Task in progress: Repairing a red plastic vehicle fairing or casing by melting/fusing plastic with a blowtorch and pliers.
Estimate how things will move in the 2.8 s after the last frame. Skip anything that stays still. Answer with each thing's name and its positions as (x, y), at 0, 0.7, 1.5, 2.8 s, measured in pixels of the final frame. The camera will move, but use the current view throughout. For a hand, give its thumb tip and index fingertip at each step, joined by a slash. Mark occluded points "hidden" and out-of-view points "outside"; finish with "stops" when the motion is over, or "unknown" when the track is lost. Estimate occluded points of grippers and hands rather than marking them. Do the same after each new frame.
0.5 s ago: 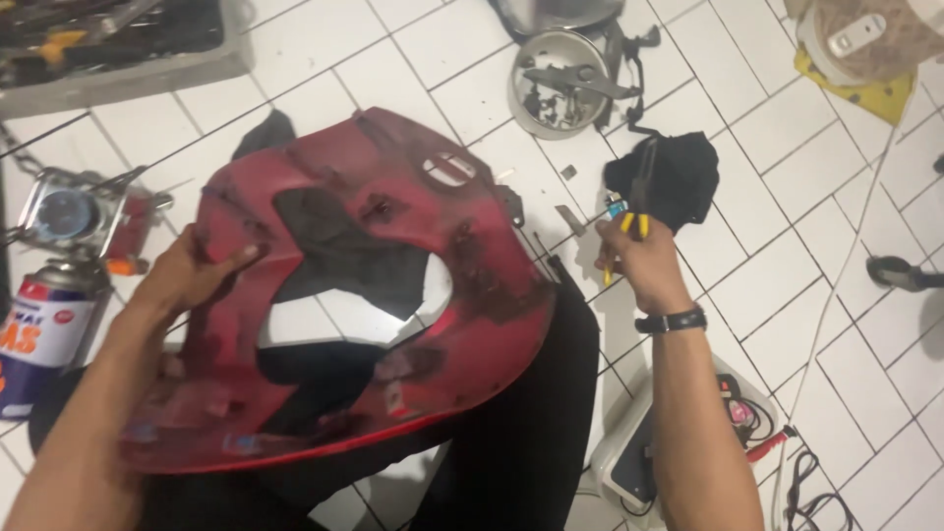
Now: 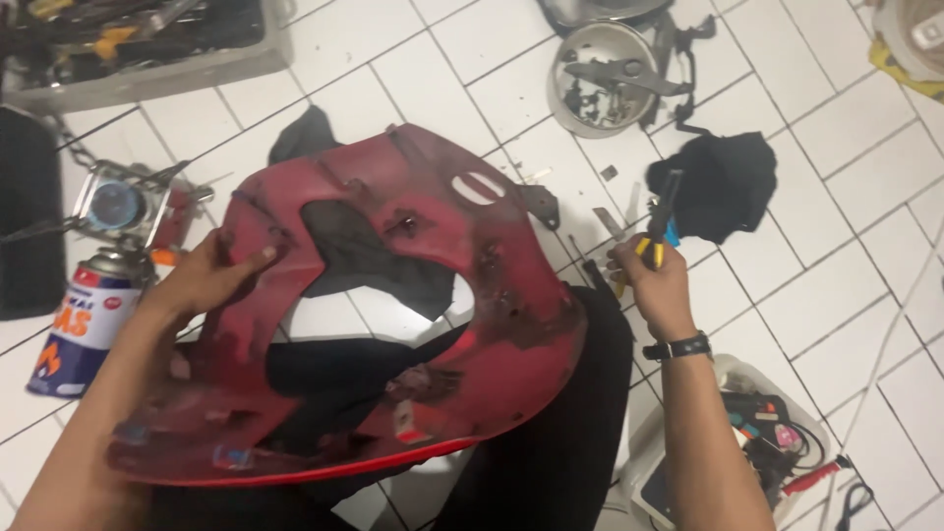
red plastic fairing: (369, 302) (390, 273) (382, 305) (382, 305)
yellow-handled pliers: (659, 229) (547, 154) (611, 188) (666, 317)
thin pale strip: (634, 205) (535, 158) (543, 219) (563, 189)
left hand: (272, 255)/(237, 248) (251, 261)/(223, 251) (514, 205)/(521, 191) (534, 188)/(537, 188)
right hand: (621, 248)/(620, 252) (561, 177)/(562, 161) (572, 237)/(588, 222) (587, 244)/(596, 240)

